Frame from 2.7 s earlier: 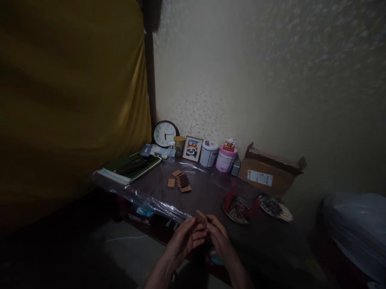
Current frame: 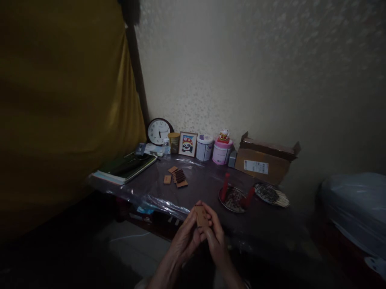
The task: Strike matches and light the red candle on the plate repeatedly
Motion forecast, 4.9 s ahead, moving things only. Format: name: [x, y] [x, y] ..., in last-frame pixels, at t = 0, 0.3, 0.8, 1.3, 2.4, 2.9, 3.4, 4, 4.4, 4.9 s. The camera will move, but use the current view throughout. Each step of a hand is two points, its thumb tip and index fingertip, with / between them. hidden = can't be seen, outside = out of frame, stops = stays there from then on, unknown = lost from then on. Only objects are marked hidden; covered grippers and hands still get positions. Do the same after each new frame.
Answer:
brown matchbox: [201, 218] [200, 219] [208, 233] [207, 235] [205, 249] [202, 237] [200, 233] [198, 226] [193, 225] [195, 224]
wooden matchstick: hidden hidden hidden hidden hidden [219, 223] [217, 220] [214, 216] [211, 219] [205, 223]
left hand: [196, 212]/[200, 203] [195, 215]/[200, 205] [203, 224]/[211, 220] [203, 224]/[211, 220] [209, 240]/[216, 230] [204, 230]/[211, 219] [201, 224]/[207, 213] [197, 219]/[201, 207] [193, 215]/[196, 214] [193, 212]/[195, 216]
right hand: [204, 223]/[204, 205] [207, 224]/[205, 207] [216, 215]/[214, 220] [216, 222]/[209, 223] [217, 238]/[216, 239] [224, 222]/[222, 222] [223, 221]/[221, 224] [216, 219]/[214, 221] [209, 222]/[212, 225] [206, 223]/[206, 224]

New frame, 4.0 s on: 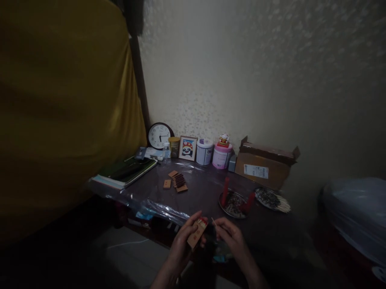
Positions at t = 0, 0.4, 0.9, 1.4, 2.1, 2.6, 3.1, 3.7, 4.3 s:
brown matchbox: [197, 232] [193, 231] [194, 230] [195, 228] [202, 225] [202, 224] [206, 224] [207, 224] [210, 225]
wooden matchstick: [214, 222] [211, 226] [205, 230] [207, 228] [209, 226] [211, 225] [213, 221] hidden hidden
left hand: [196, 225]/[201, 212] [193, 221]/[196, 220] [193, 217]/[194, 222] [195, 216]/[195, 220] [202, 227]/[202, 217] [203, 227]/[203, 217] [203, 228]/[205, 220] [201, 228]/[204, 220] [204, 228]/[206, 223]
right hand: [215, 226]/[214, 227] [209, 228]/[212, 231] [206, 229]/[206, 231] [199, 238]/[197, 242] [212, 227]/[212, 229] [215, 225]/[213, 226] [220, 222]/[217, 218] [219, 226]/[212, 221] [223, 228]/[217, 223]

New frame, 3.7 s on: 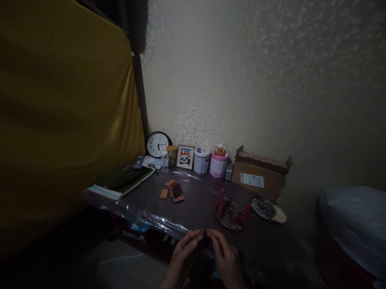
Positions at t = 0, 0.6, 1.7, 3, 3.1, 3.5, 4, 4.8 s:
brown matchbox: [201, 236] [205, 237] [200, 262] [203, 262] [203, 263] [202, 258] [193, 256] [183, 257]
wooden matchstick: hidden hidden hidden [211, 256] [218, 254] [229, 244] [230, 237] [237, 227]
left hand: [196, 240]/[199, 232] [199, 241]/[201, 235] [195, 270]/[200, 259] [197, 269]/[199, 260] [197, 268]/[199, 260] [198, 265]/[200, 257] [189, 261]/[191, 252] [177, 257]/[180, 250]
right hand: [213, 239]/[207, 233] [218, 241]/[212, 236] [217, 272]/[209, 263] [223, 270]/[217, 266] [228, 271]/[222, 267] [233, 250]/[229, 248] [239, 243]/[234, 241] [245, 230]/[241, 229]

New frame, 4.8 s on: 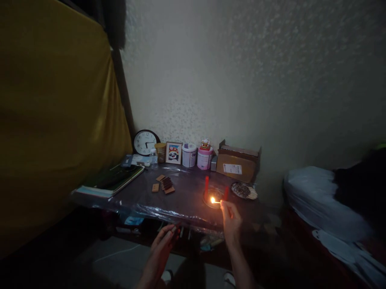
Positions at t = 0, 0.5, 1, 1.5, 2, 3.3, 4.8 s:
brown matchbox: [176, 230] [186, 201] [188, 190] [186, 191] stops
wooden matchstick: [217, 202] [217, 191] [216, 181] [216, 174] stops
left hand: [171, 231]/[173, 227] [182, 205]/[183, 202] [185, 192]/[187, 190] [182, 193]/[184, 192] stops
right hand: [223, 204]/[221, 204] [223, 192]/[221, 194] [221, 182]/[221, 182] [219, 176]/[221, 177] [219, 179]/[220, 179] stops

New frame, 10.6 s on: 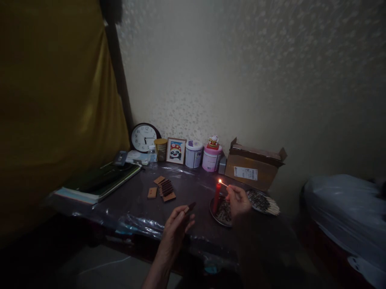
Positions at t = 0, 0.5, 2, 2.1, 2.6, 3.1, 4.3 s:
wooden matchstick: [224, 185] [225, 185] [281, 201] [301, 204] [255, 213] [252, 211] [273, 205]
right hand: [229, 187]/[229, 187] [230, 187]/[230, 188] [300, 205]/[297, 210] [313, 207]/[305, 214] [269, 215]/[268, 218] [260, 211]/[260, 212] [278, 204]/[278, 205]

